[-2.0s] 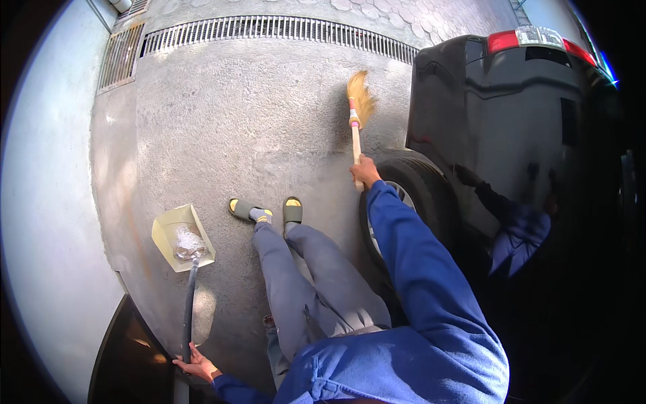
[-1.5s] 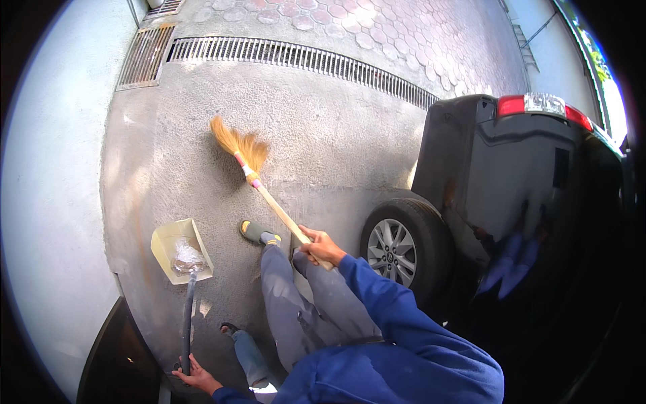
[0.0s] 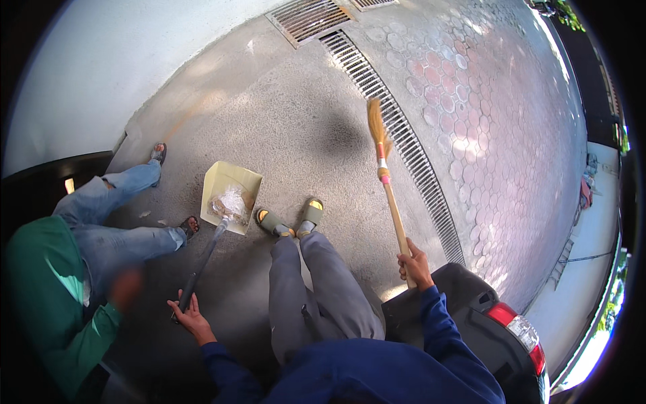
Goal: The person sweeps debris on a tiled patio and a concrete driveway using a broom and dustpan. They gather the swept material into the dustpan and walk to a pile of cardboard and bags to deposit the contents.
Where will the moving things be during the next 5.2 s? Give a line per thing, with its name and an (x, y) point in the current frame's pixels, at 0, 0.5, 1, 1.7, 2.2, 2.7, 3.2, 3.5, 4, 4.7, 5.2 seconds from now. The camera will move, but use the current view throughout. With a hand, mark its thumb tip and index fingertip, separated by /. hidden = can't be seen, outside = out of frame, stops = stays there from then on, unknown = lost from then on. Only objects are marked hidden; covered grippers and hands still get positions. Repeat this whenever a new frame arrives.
straw broom with wooden handle: (386, 180) (312, 172) (270, 195) (161, 198) (233, 168) (321, 127) (377, 64) (350, 86) (391, 86) (345, 57) (295, 118)
pale green long-handled dustpan: (229, 205) (216, 217) (203, 226) (203, 249) (191, 233) (194, 214) (229, 208) (244, 206) (249, 216) stops
left hand: (168, 303)/(178, 303) (168, 306)/(176, 306) (185, 325)/(189, 320) (197, 327)/(186, 329) (169, 321)/(178, 316) (162, 304)/(168, 305) (204, 309)/(208, 313) (221, 314)/(231, 310) (237, 318)/(244, 316) stops
right hand: (399, 256)/(406, 237) (325, 228)/(328, 213) (327, 251)/(322, 228) (193, 219)/(195, 214) (271, 202)/(272, 197) (375, 213)/(379, 194) (382, 99)/(384, 99) (370, 127)/(370, 122) (407, 163)/(404, 165) (366, 110)/(375, 116) (366, 157)/(375, 156)

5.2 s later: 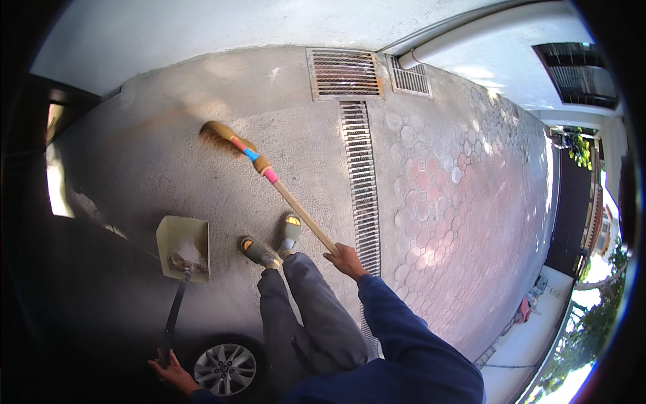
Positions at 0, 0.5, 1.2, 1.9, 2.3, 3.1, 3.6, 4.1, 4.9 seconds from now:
straw broom with wooden handle: (271, 176) (356, 147) (208, 254) (386, 147) (293, 159) (246, 219) (201, 113) (212, 226) (124, 168)
pale green long-handled dustpan: (185, 257) (185, 255) (185, 255) (199, 242) (198, 241) (185, 268) (200, 271) (215, 261) (250, 278)
left hand: (149, 361)/(157, 357) (154, 339)/(160, 335) (169, 298)/(171, 298) (167, 303)/(169, 303) (172, 294)/(172, 295) (186, 318)/(188, 319) (220, 330)/(223, 329) (247, 298)/(247, 299) (308, 308)/(310, 303)
right hand: (326, 253)/(336, 253) (356, 219)/(362, 224) (273, 315)/(285, 316) (391, 226)/(396, 233) (318, 231)/(325, 237) (350, 276)/(361, 272) (294, 145)/(312, 137) (286, 206)/(299, 194) (189, 112)/(197, 97)

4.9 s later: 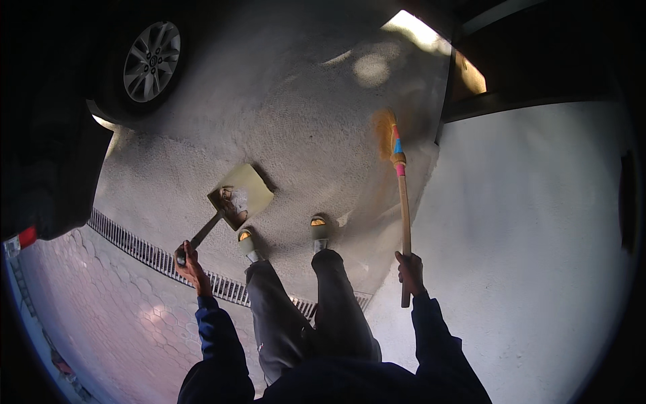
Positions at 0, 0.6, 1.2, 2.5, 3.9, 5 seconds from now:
straw broom with wooden handle: (401, 170) (282, 183) (332, 135) (259, 151) (245, 241) (237, 253)
pale green long-handled dustpan: (236, 200) (235, 200) (221, 214) (208, 229) (200, 237) (187, 241)
left hand: (185, 243)/(187, 245) (212, 237)/(211, 239) (189, 266)/(193, 268) (188, 269)/(192, 272) (181, 276)/(180, 277) (167, 272)/(164, 268)
right hand: (395, 253)/(400, 263) (319, 251)/(327, 255) (371, 225)/(378, 228) (295, 222)/(303, 225) (292, 313)/(303, 316) (256, 320)/(264, 325)

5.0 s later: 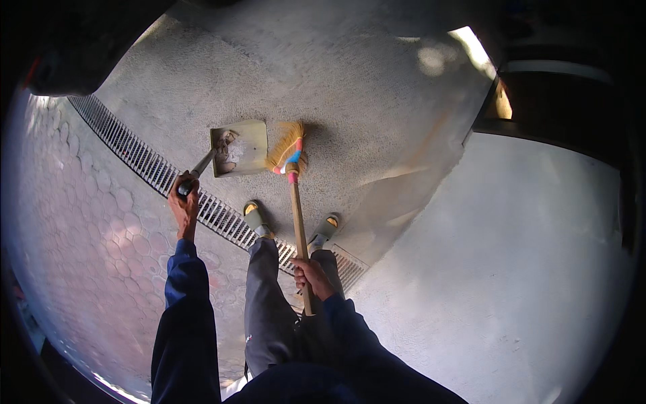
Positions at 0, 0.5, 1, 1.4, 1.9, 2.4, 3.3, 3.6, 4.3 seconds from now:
straw broom with wooden handle: (293, 179) (366, 223) (293, 181) (359, 215) (328, 166) (297, 184) (271, 174) (324, 113) (259, 182)
pale green long-handled dustpan: (233, 149) (225, 149) (229, 146) (218, 151) (210, 154) (202, 156) (194, 161) (191, 165) (186, 170)
left hand: (192, 182)/(189, 177) (159, 179)/(159, 178) (169, 170)/(169, 166) (135, 186)/(137, 182) (157, 192)/(156, 190) (147, 203)/(147, 202) (155, 200)/(155, 202) (147, 206)/(149, 209) (154, 220)/(156, 222)
right hand: (294, 261)/(302, 268) (352, 313)/(359, 321) (279, 269)/(289, 279) (356, 313)/(363, 322) (316, 246)/(320, 251) (317, 299)/(327, 305) (296, 277)/(307, 283) (326, 222)/(333, 228) (303, 288)/(313, 291)

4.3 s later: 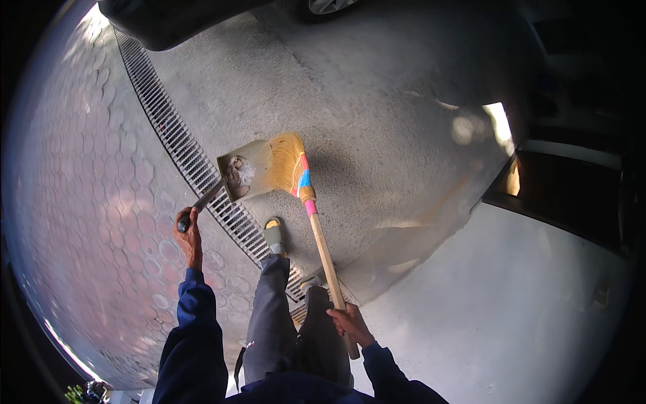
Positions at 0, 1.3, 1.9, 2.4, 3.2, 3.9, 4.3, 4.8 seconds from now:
straw broom with wooden handle: (311, 207) (374, 232) (304, 217) (318, 254) (285, 274) (173, 278) (77, 221) (34, 218)
pale green long-handled dustpan: (241, 173) (223, 234) (218, 210) (219, 207) (196, 230) (108, 307) (91, 320) (80, 317)
left hand: (193, 210)/(193, 212) (166, 285)/(168, 285) (170, 230)/(171, 230) (160, 222)/(163, 221) (145, 245)/(148, 246) (126, 351)/(130, 350) (119, 374)/(124, 368) (103, 362)/(108, 357)
right hand: (329, 310)/(336, 315) (366, 315)/(371, 319) (291, 284)/(292, 288) (311, 342)/(316, 349) (309, 362)/(319, 369) (194, 296)/(198, 302) (103, 248)/(106, 249) (43, 228)/(43, 227)

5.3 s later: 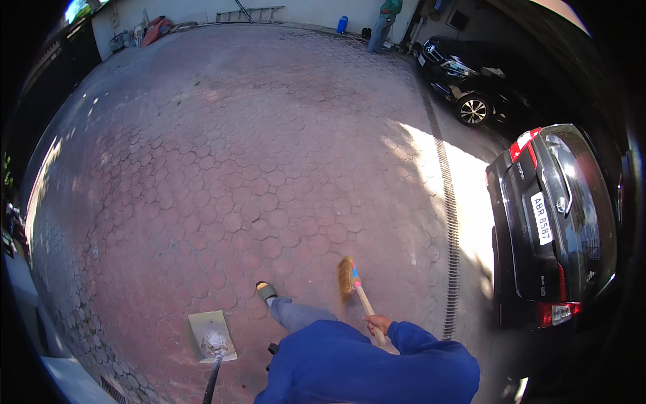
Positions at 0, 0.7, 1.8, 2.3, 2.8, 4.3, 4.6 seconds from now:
straw broom with wooden handle: (357, 284) (220, 136) (163, 68) (159, 67) (157, 49) (157, 38) (155, 37)
pale green long-handled dustpan: (214, 341) (134, 233) (109, 135) (106, 109) (108, 97) (116, 71) (115, 68)
left hand: (201, 391)/(185, 399) (114, 231)/(109, 244) (80, 146)/(82, 156) (86, 113)/(79, 115) (93, 101)/(87, 100) (104, 69)/(100, 70) (107, 64)/(103, 65)
right hand: (362, 318)/(366, 322) (218, 171)/(222, 177) (161, 76)/(162, 77) (152, 72)/(153, 72) (152, 55)/(153, 55) (149, 44)/(149, 44) (150, 40)/(150, 40)

